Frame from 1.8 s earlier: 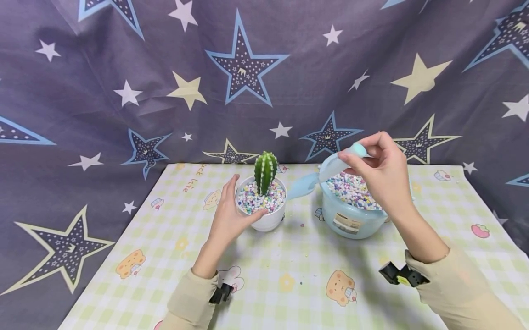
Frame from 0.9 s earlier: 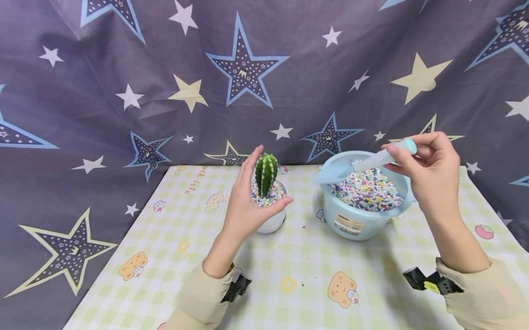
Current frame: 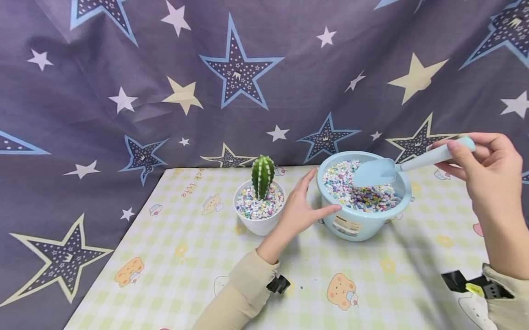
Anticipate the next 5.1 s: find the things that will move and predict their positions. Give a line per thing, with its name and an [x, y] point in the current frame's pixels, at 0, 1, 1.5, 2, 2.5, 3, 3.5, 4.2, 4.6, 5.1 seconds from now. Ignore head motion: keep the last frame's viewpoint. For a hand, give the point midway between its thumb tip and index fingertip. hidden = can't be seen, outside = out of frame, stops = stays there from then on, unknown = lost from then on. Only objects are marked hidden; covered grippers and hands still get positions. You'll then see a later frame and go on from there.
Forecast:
light blue plastic scoop: [408, 165] [387, 189] [389, 189] [382, 186] [392, 186] [396, 182] [388, 182] [361, 181] [347, 180] [331, 186]
right hand: [444, 141] [412, 174] [419, 177] [414, 176] [427, 179] [434, 179] [424, 177] [395, 171] [382, 170] [363, 172]

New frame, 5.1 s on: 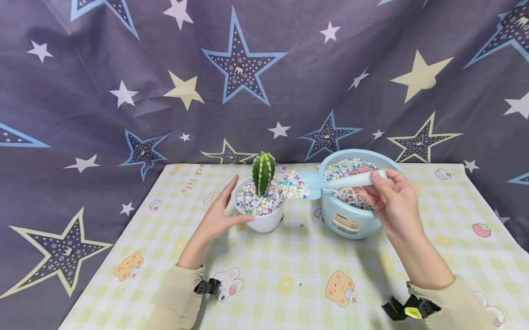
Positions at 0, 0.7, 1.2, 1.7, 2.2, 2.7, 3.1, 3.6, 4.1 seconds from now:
light blue plastic scoop: [332, 184] [315, 185] [313, 183] [312, 183] [312, 182] [309, 184] [304, 184] [299, 185] [295, 186]
right hand: [365, 171] [344, 167] [340, 163] [339, 163] [340, 162] [336, 163] [331, 163] [324, 162] [319, 163]

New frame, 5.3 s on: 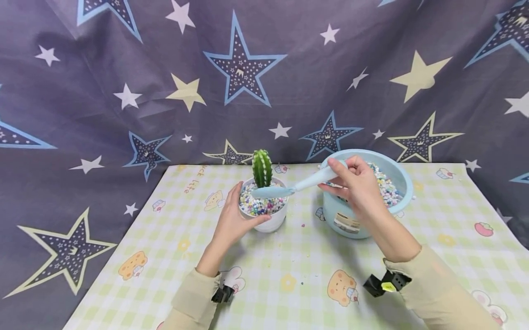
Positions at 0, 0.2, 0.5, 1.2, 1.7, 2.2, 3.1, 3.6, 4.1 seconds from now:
light blue plastic scoop: [299, 186] [305, 185] [314, 182] [321, 181] [304, 173] [322, 163] [414, 145] [405, 156] [398, 159]
right hand: [327, 163] [333, 162] [343, 158] [349, 155] [315, 148] [342, 136] [447, 109] [402, 128] [392, 121]

